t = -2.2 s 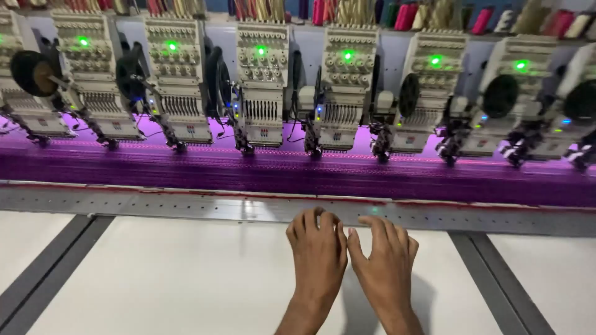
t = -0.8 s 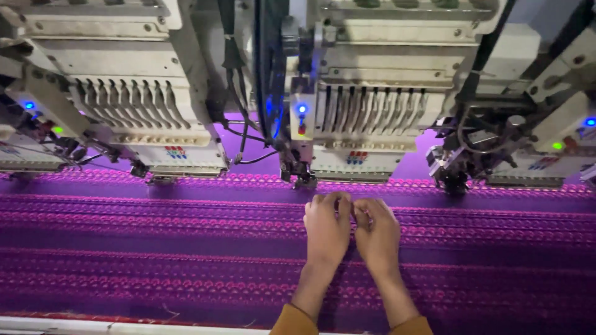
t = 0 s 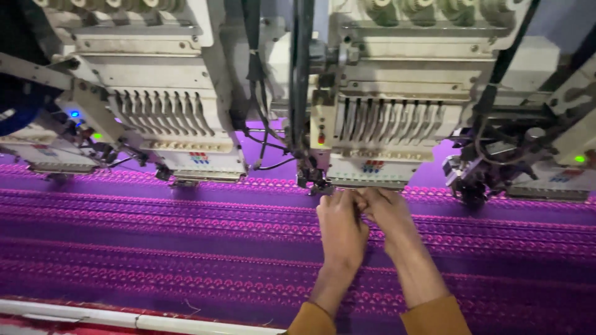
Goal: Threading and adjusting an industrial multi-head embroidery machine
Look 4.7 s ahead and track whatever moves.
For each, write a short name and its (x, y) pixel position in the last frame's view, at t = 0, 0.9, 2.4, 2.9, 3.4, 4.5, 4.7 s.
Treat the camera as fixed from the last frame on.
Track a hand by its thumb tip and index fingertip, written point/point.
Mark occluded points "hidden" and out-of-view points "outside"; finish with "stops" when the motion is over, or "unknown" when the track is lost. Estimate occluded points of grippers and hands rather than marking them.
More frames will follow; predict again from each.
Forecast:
left hand: (357, 216)/(361, 209) (309, 261)/(315, 253) (174, 187)/(178, 186) (141, 196)/(146, 198) (164, 201)/(165, 205) (146, 211)/(155, 207) (151, 212)/(154, 210)
right hand: (362, 192)/(354, 195) (316, 243)/(312, 233) (183, 206)/(186, 206) (171, 202)/(181, 197) (181, 206)/(182, 207) (175, 212)/(178, 215) (173, 201)/(185, 196)

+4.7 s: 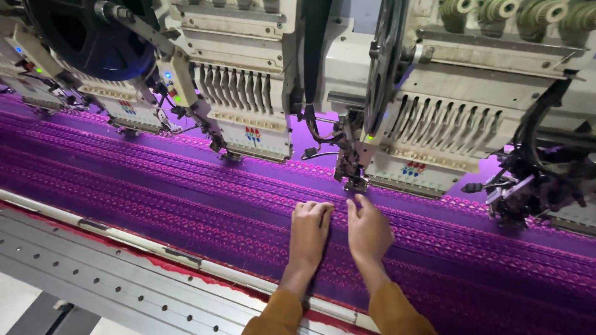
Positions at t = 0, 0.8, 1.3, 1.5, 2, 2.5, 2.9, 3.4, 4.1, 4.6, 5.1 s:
left hand: (332, 210)/(332, 209) (334, 213)/(335, 211) (337, 214)/(335, 217) (336, 213)/(335, 213) (318, 220)/(317, 220) (233, 186)/(226, 193) (234, 189)/(231, 194) (244, 183)/(237, 171) (236, 174)/(234, 174) (236, 175)/(233, 175) (222, 168)/(222, 168)
right hand: (349, 203)/(354, 199) (346, 210)/(348, 211) (343, 212)/(344, 214) (340, 213)/(343, 215) (327, 214)/(329, 216) (254, 173)/(256, 174) (251, 175)/(256, 173) (261, 180)/(265, 173) (264, 177)/(266, 177) (257, 173)/(256, 175) (258, 192)/(255, 190)

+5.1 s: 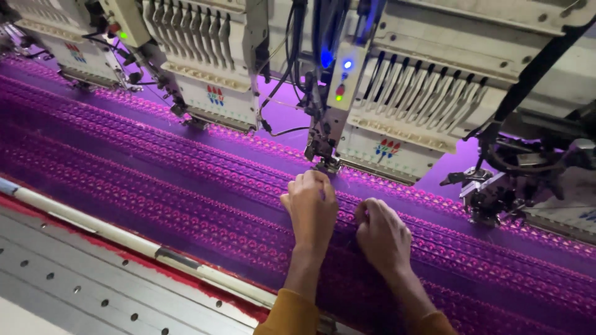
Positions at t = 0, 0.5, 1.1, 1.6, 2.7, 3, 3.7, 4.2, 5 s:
left hand: (326, 186)/(325, 186) (326, 186)/(331, 181) (323, 183)/(323, 180) (327, 180)/(327, 176) (331, 159)/(339, 143) (342, 153)/(352, 141) (347, 161)/(352, 146) (347, 168)/(353, 145) (349, 175)/(352, 150)
right hand: (364, 217)/(358, 215) (360, 216)/(361, 221) (359, 171)/(352, 155) (344, 158)/(348, 139) (345, 147)/(337, 138) (348, 150)/(343, 138) (350, 158)/(347, 137) (353, 163)/(352, 140) (355, 175)/(354, 147)

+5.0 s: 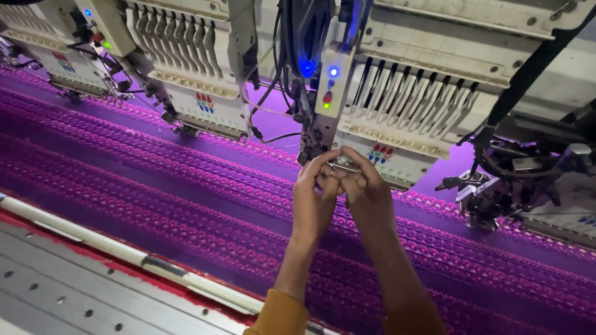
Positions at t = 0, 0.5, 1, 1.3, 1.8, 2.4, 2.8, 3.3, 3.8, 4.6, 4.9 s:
black spoked sequin reel: (307, 30) (307, 30) (307, 30) (307, 30) (307, 30) (307, 30) (307, 30) outside outside outside outside
left hand: (338, 180)/(341, 155) (322, 187)/(327, 199) (313, 176)/(313, 195) (307, 183)/(304, 199) (303, 193)/(308, 194) (286, 185)/(284, 176) (269, 139)/(273, 129) (325, 92)/(318, 69) (317, 98)/(319, 85) (321, 82)/(323, 106) (321, 85)/(322, 99)
right hand: (344, 180)/(342, 152) (410, 205)/(416, 190) (405, 195)/(414, 184) (368, 205)/(369, 212) (336, 208)/(341, 206) (321, 229)/(332, 208) (334, 188)/(327, 186) (359, 21)/outside (378, 62)/outside (365, 73)/outside (353, 58)/outside

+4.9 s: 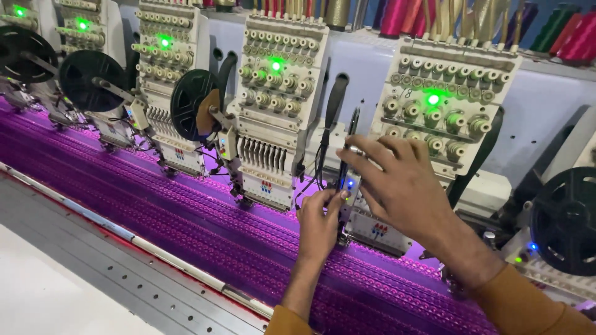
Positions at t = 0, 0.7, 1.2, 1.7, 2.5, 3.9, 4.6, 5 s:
black spoked sequin reel: (348, 149) (349, 146) (335, 148) stops
left hand: (345, 193)/(344, 197) (341, 192)/(347, 191) (378, 245)/(388, 244) (532, 272)/(527, 261) outside outside outside outside
right hand: (359, 188)/(342, 153) (365, 176)/(345, 144) (523, 237)/(507, 224) outside outside outside outside outside

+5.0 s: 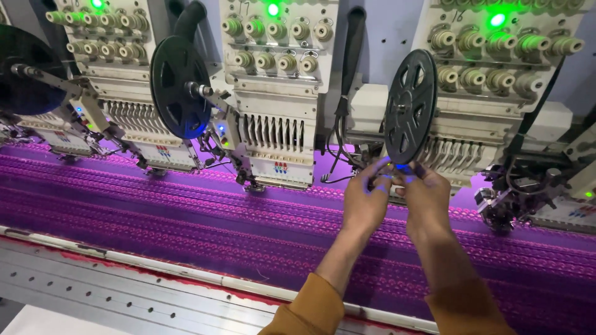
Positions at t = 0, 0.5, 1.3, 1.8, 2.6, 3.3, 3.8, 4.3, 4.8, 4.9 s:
left hand: (388, 182)/(394, 160) (380, 191)/(382, 173) (220, 149)/(220, 150) (209, 158)/(207, 165) (110, 155)/(114, 153) (117, 161)/(131, 159) (116, 166)/(135, 164) (135, 186)/(142, 188) (123, 167)/(131, 163) (129, 170)/(136, 169)
right hand: (395, 165)/(398, 162) (412, 184)/(410, 190) (221, 149)/(218, 138) (239, 148)/(238, 150) (134, 154)/(138, 148) (157, 196)/(163, 202) (131, 173)/(140, 190) (131, 168)/(132, 154) (163, 196)/(160, 193) (150, 179)/(153, 172)

